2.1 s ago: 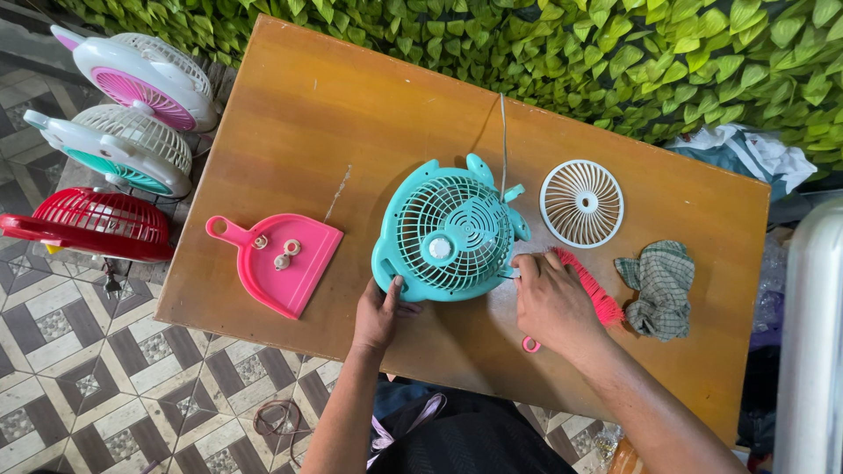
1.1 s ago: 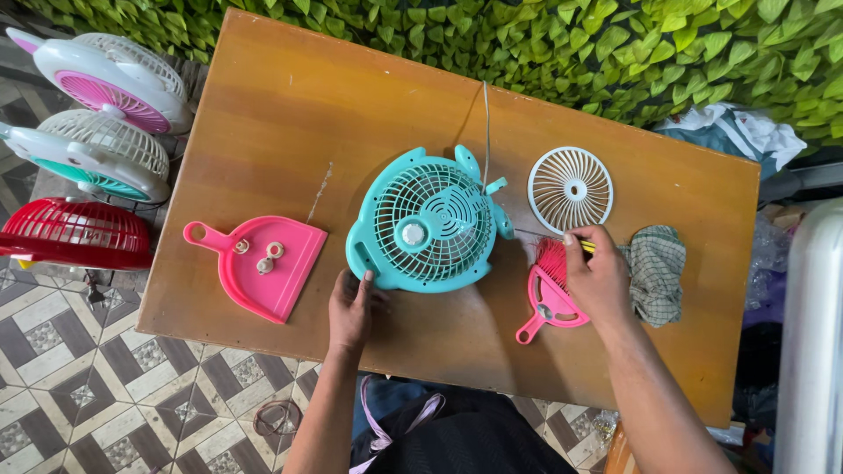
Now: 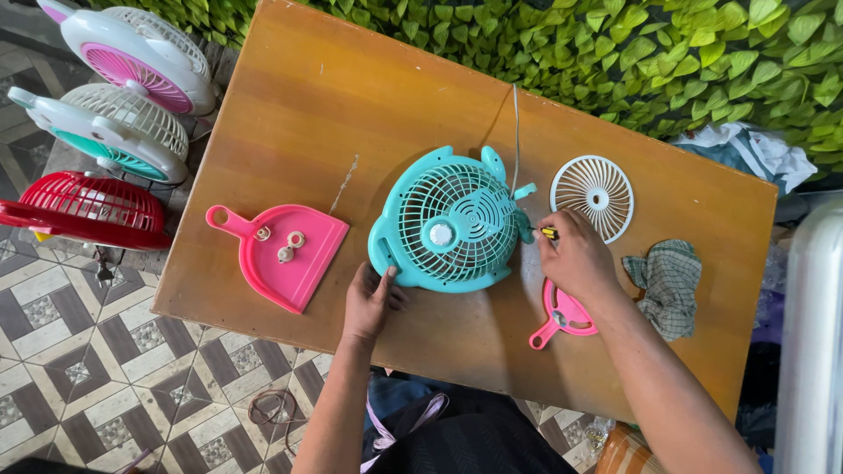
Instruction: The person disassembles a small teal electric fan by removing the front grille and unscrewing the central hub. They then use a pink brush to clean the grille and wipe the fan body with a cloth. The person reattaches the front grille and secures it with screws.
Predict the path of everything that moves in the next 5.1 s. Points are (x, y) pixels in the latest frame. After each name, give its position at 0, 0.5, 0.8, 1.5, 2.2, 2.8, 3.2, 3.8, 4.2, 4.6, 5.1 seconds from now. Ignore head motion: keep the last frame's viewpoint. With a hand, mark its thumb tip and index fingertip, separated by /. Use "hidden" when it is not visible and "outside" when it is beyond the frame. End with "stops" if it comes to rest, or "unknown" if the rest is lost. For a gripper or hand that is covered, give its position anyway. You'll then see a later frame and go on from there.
teal electric fan: (448, 222) (463, 232) (462, 231) (463, 230) (464, 231) (462, 231) (460, 231) (460, 231) (458, 232) (463, 218) (466, 208)
yellow and black screwdriver: (547, 233) (577, 307) (539, 322) (498, 302) (485, 296) (488, 290) (492, 291) (492, 296) (488, 297) (491, 284) (495, 270)
left hand: (394, 269)/(391, 274) (417, 286)/(409, 294) (416, 285)/(409, 285) (415, 284)/(405, 289) (416, 285)/(407, 290) (418, 286)/(407, 292) (417, 286)/(406, 291) (416, 286)/(405, 290) (414, 285)/(405, 289) (418, 269)/(412, 274) (423, 260)/(418, 267)
right hand: (539, 232)/(548, 223) (572, 311)/(572, 304) (532, 320)/(531, 316) (489, 300)/(498, 290) (480, 304)/(487, 290) (481, 298)/(493, 288) (490, 295)/(499, 277) (492, 303)/(499, 287) (489, 304)/(497, 285) (490, 297)/(495, 287) (494, 277)/(504, 268)

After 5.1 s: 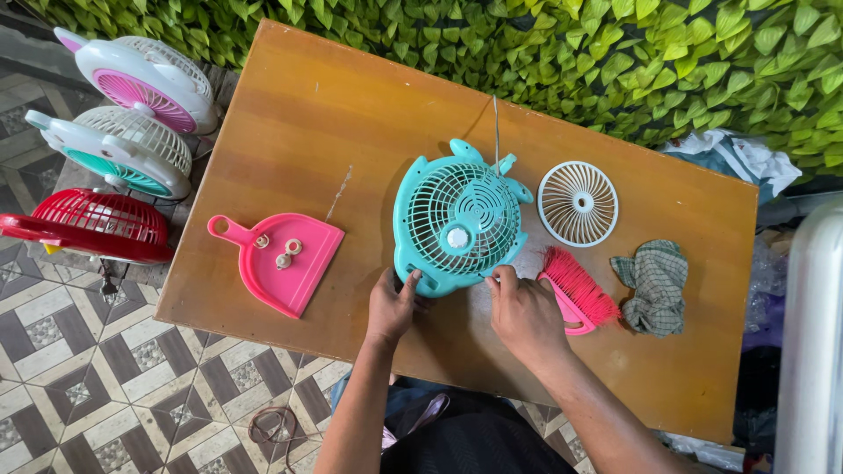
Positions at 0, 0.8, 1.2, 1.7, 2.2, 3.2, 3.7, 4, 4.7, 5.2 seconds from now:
yellow and black screwdriver: (489, 278) hidden hidden hidden hidden (466, 301) (465, 291) (459, 290) hidden hidden
right hand: (488, 285)/(497, 276) (496, 280)/(503, 265) (496, 265)/(512, 265) (505, 269)/(512, 257) (498, 272)/(509, 260) (457, 295)/(466, 293) (455, 288)/(462, 286) (447, 288)/(455, 284) (440, 275)/(451, 255) (433, 272)/(434, 257)

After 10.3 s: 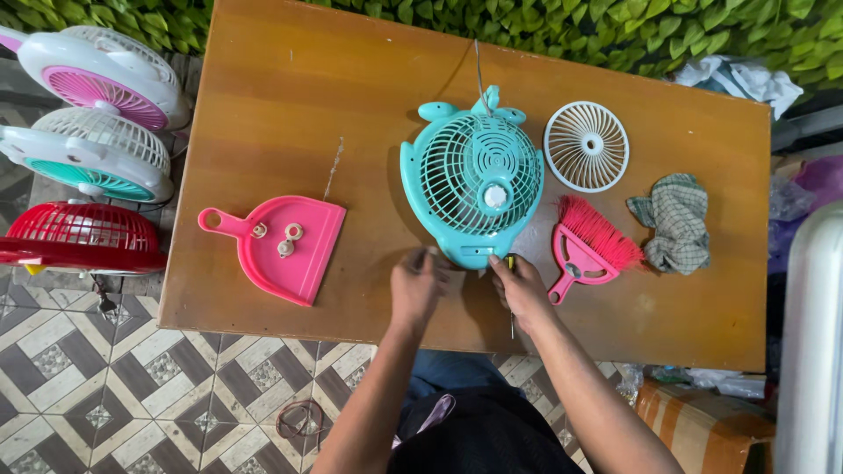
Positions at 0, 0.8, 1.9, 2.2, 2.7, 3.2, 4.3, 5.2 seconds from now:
teal electric fan: (473, 180) (441, 180) (438, 173) (439, 174) (435, 171) (433, 174) (440, 167) (439, 170)
yellow and black screwdriver: (510, 274) (537, 194) (526, 224) (508, 225) (478, 220) (475, 220) hidden hidden
left hand: (436, 253)/(444, 257) (447, 247)/(437, 249) (408, 240)/(393, 224) (407, 239)/(392, 224) (400, 245)/(389, 226) (396, 248)/(388, 229) (395, 240)/(388, 221) (397, 246)/(388, 222)
right hand: (492, 257)/(494, 269) (517, 193)/(523, 195) (515, 226)/(518, 220) (495, 227)/(502, 219) (473, 226)/(483, 216) (472, 226)/(475, 209) stops

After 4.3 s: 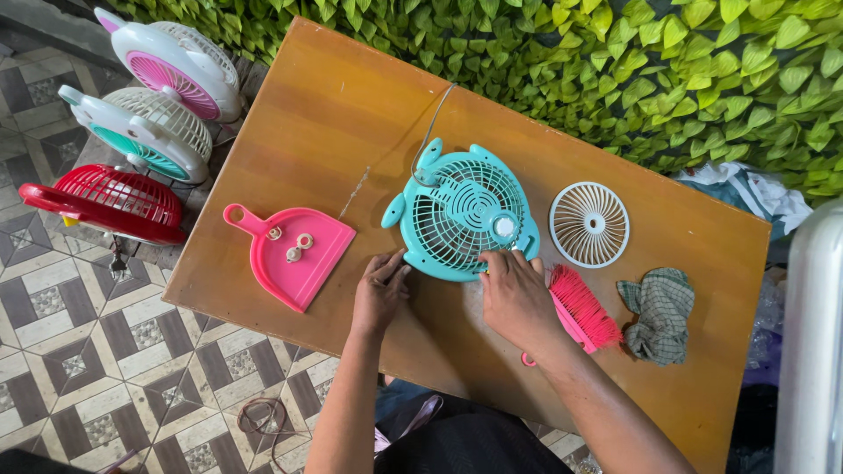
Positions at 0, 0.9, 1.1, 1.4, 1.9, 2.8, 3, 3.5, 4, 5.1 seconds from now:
yellow and black screwdriver: hidden hidden hidden hidden hidden hidden hidden (488, 279) (510, 276) (471, 271)
left hand: (408, 270)/(406, 250) (408, 275)/(405, 251) (407, 273)/(404, 252) (408, 273)/(405, 251) (410, 274)/(405, 251) (407, 275)/(404, 252) (407, 275)/(404, 252) (407, 274)/(403, 252) (420, 277)/(419, 270) (434, 279)/(428, 273)
right hand: (482, 277)/(486, 260) (480, 275)/(488, 262) (474, 274)/(484, 259) (480, 277)/(485, 252) (479, 276)/(491, 255) (480, 278)/(486, 257) (474, 279)/(486, 260) (479, 282)/(487, 260) (497, 272)/(506, 273) (457, 274)/(470, 260)

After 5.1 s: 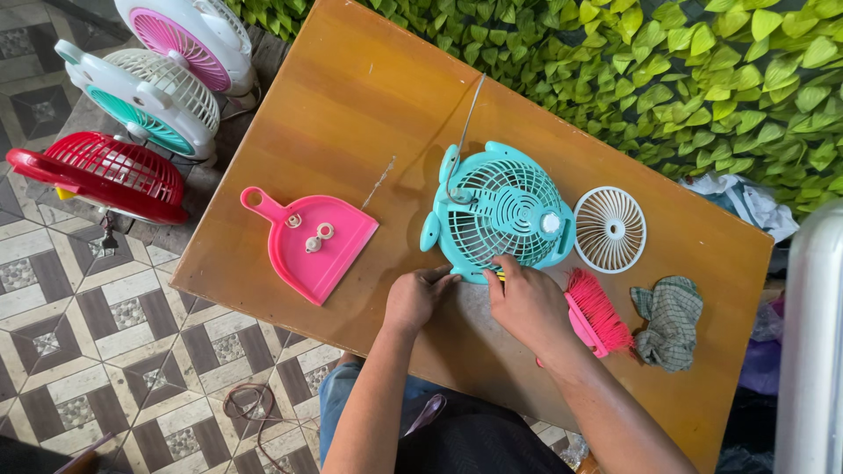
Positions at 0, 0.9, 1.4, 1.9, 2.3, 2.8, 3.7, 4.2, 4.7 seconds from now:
right hand: (486, 276)/(498, 262) (479, 285)/(486, 273) (482, 283)/(490, 271) (477, 286)/(490, 274) (476, 285)/(489, 275) (478, 287)/(481, 262) (486, 286)/(492, 273) (481, 289)/(492, 275) (474, 288)/(486, 273)

